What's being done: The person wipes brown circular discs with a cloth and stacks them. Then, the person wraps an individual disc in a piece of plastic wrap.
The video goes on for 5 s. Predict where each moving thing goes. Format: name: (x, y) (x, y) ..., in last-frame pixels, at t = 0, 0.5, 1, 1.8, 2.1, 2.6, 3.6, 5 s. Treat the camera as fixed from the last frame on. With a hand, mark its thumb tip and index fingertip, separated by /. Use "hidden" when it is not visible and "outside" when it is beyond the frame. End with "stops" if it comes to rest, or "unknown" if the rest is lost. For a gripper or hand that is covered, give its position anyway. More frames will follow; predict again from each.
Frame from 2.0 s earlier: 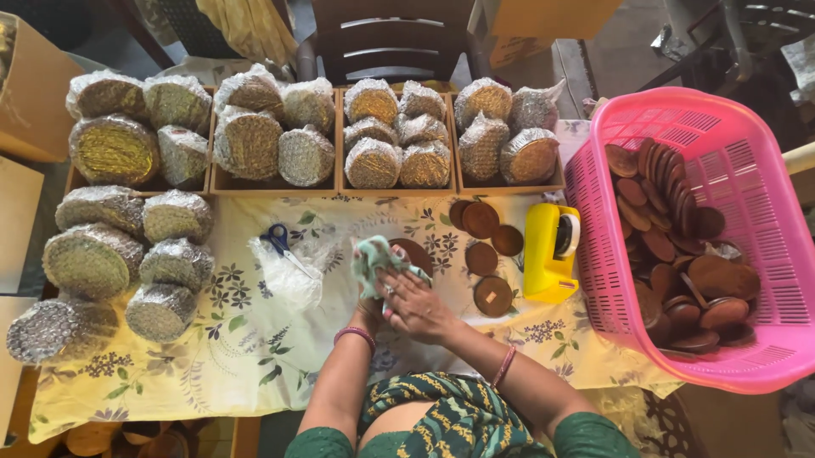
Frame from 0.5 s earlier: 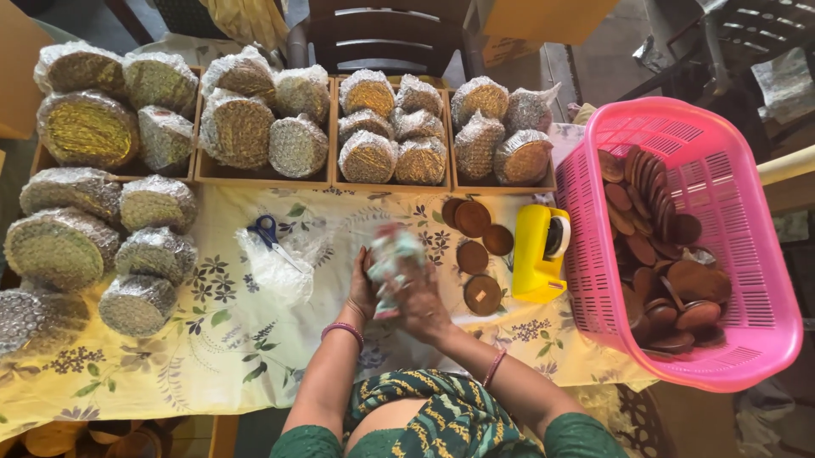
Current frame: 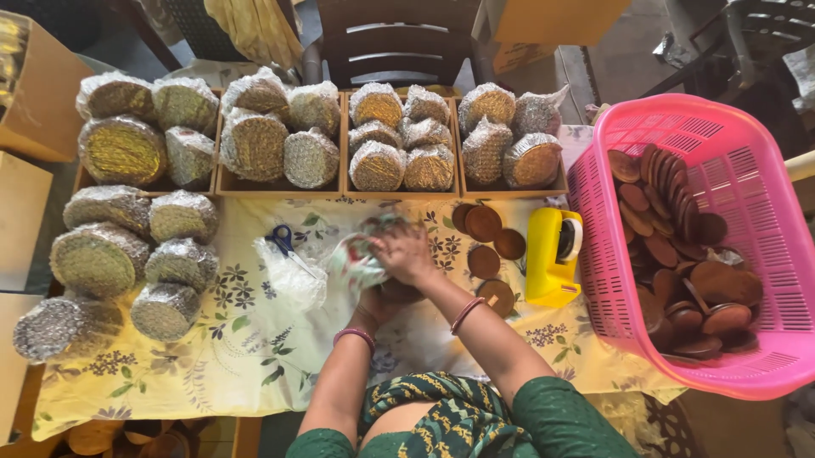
light green patterned cloth: (362, 257) (397, 295) (434, 269) (398, 261) (412, 271) (430, 269) (413, 254) (399, 257)
stack of brown wooden discs: (396, 276) (401, 267) (409, 270) (418, 266) (411, 272) (408, 266) (412, 272) (420, 264)
left hand: (378, 259)/(409, 252) (368, 253)/(405, 254) (437, 307)/(436, 256) (417, 295)/(407, 267) (424, 302)/(413, 248) (438, 284)/(442, 270) (429, 299)/(397, 236) (412, 296)/(372, 239)
right hand: (369, 249)/(371, 228) (411, 300)/(422, 269) (455, 241)/(451, 230) (423, 302)/(416, 290) (447, 291)/(440, 289) (445, 260)/(438, 241) (414, 272)/(407, 265) (396, 282)/(386, 263)

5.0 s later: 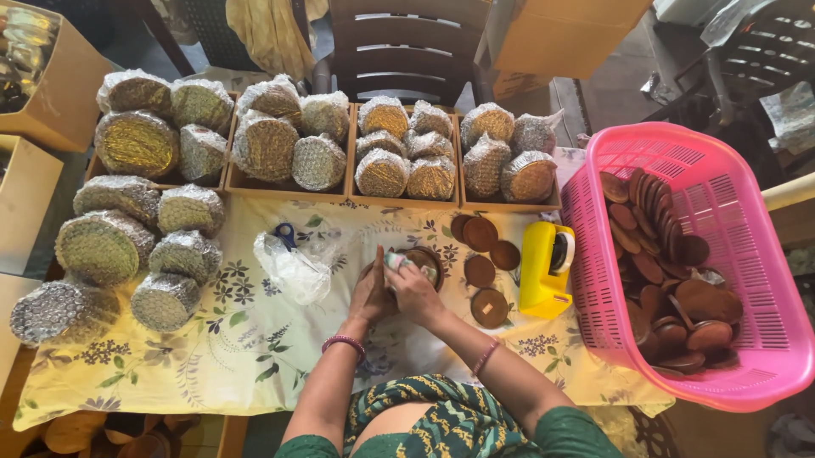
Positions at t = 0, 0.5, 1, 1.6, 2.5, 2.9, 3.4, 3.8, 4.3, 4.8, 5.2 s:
light green patterned cloth: (397, 262) (404, 249) (438, 263) (413, 252) (410, 254) (422, 294) (583, 284) (570, 305) (564, 322) stops
stack of brown wooden discs: (418, 270) (406, 277) (412, 275) (406, 278) (405, 282) (414, 272) (410, 274) (412, 276) (420, 273) stops
left hand: (408, 301)/(371, 244) (416, 311)/(384, 246) (413, 309)/(386, 248) (414, 309)/(384, 248) (414, 310)/(389, 251) (411, 308)/(387, 250) (410, 307)/(388, 247) (413, 311)/(392, 251) (387, 293)/(380, 258) (315, 299)/(298, 280) (328, 307)/(315, 291)
right hand: (394, 287)/(384, 267) (409, 268)/(396, 257) (441, 262)/(440, 251) (414, 272)/(408, 251) (401, 276)/(405, 256) (424, 315)/(413, 297) (567, 294)/(565, 288) (593, 307)/(577, 291) (433, 282)/(430, 276) (313, 289)/(303, 280) (318, 260)/(319, 257)

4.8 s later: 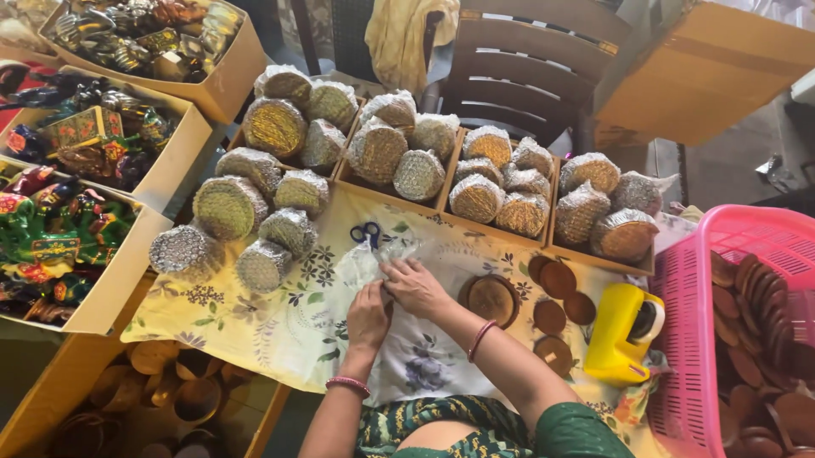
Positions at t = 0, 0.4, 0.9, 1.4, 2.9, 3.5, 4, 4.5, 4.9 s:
sheet of clear bubble wrap: (371, 270) (380, 280) (434, 298) (492, 296) (472, 305) (482, 297) (494, 295) (504, 286) (517, 265)
blue-handled scissors: (371, 240) (376, 239) (399, 234) stops
left hand: (391, 302)/(380, 280) (401, 312)/(392, 293) (405, 277)/(419, 266) (438, 287)/(435, 266) (471, 311)/(460, 297) (492, 310)/(480, 302) (518, 308)/(508, 299) (511, 296)/(495, 282) (486, 306)/(489, 301)
right hand: (394, 291)/(386, 281) (401, 266)/(403, 262) (443, 295)/(435, 268) (523, 306)/(532, 275) (494, 309)/(498, 304) (526, 318)/(525, 323) (525, 324)/(532, 323) (540, 313)/(547, 309) (555, 321)/(556, 313)

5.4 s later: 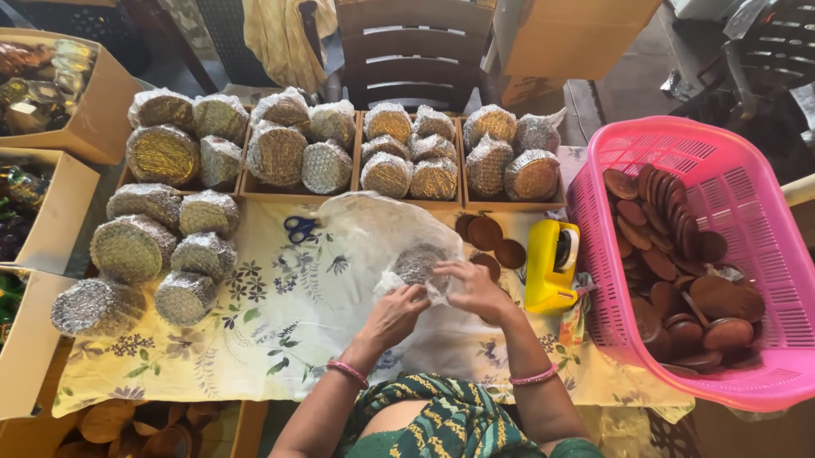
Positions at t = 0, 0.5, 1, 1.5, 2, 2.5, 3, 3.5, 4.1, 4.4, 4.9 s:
stack of brown wooden discs: (419, 268) (419, 268) (419, 268) (419, 268) (419, 268) (419, 268) (419, 268) (424, 275) (422, 284) (432, 287) (413, 287)
sheet of clear bubble wrap: (392, 254) (397, 272) (402, 265) (399, 262) (400, 260) (410, 264) (410, 265) (420, 268) (426, 280) (434, 289) (416, 275)
left hand: (416, 310)/(428, 304) (432, 353)/(442, 331) (445, 300)/(424, 237) (419, 302)/(428, 260) (416, 293)/(424, 263) (429, 316)/(439, 269) (433, 315)/(412, 253) (421, 300)/(412, 249) (414, 313)/(407, 251) (425, 320)/(415, 259) (392, 262)/(395, 279)
right hand: (452, 305)/(437, 274) (463, 273)/(462, 247) (443, 317)/(466, 269) (429, 286)/(423, 266) (412, 285)/(424, 253) (441, 324)/(456, 277) (448, 292)/(459, 259) (424, 289)/(435, 237) (433, 308)/(438, 252) (451, 345)/(468, 276) (431, 282)/(443, 261)

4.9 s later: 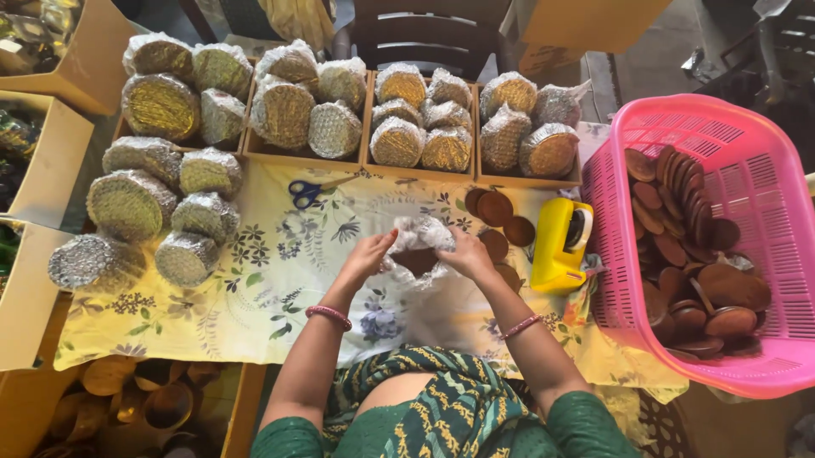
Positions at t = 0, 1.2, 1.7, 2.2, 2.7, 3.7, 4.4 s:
stack of brown wooden discs: (416, 258) (413, 247) (414, 250) (413, 245) (412, 243) stops
sheet of clear bubble wrap: (419, 247) (396, 240) (397, 244) (393, 242) (391, 235) (395, 226) (395, 228)
left hand: (396, 232)/(397, 250) (406, 282)/(399, 269) (409, 279)/(388, 238) (427, 293)/(417, 240) (425, 263)/(421, 243) (415, 242)/(408, 239) (416, 243)/(410, 222)
right hand: (434, 255)/(447, 234) (426, 285)/(421, 250) (452, 297)/(449, 281) (450, 270)/(457, 264) (448, 280)/(446, 255) (440, 243)/(427, 215) (425, 252)/(428, 247)

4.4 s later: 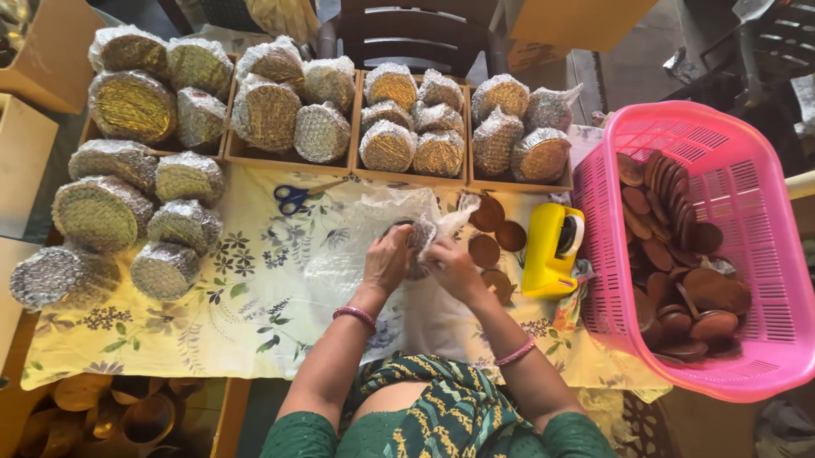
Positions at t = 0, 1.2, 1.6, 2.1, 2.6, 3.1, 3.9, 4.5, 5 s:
sheet of clear bubble wrap: (392, 235) (387, 237) (399, 233) (410, 228) (414, 227) (413, 226) (409, 228) stops
left hand: (413, 250)/(408, 230) (360, 272)/(357, 286) (377, 278)/(366, 292) (415, 272)/(408, 270) (418, 280)/(417, 264) (419, 279)/(423, 253) (413, 279)/(406, 250) (404, 263)/(405, 254) (408, 260)/(397, 252)
right hand: (423, 261)/(426, 256) (388, 295)/(399, 267) (395, 271)/(401, 265) (417, 269)/(413, 245) (424, 235)/(428, 233) (450, 221)/(456, 222) (418, 258)/(418, 253) (430, 226)/(437, 212) (422, 248)/(437, 232)

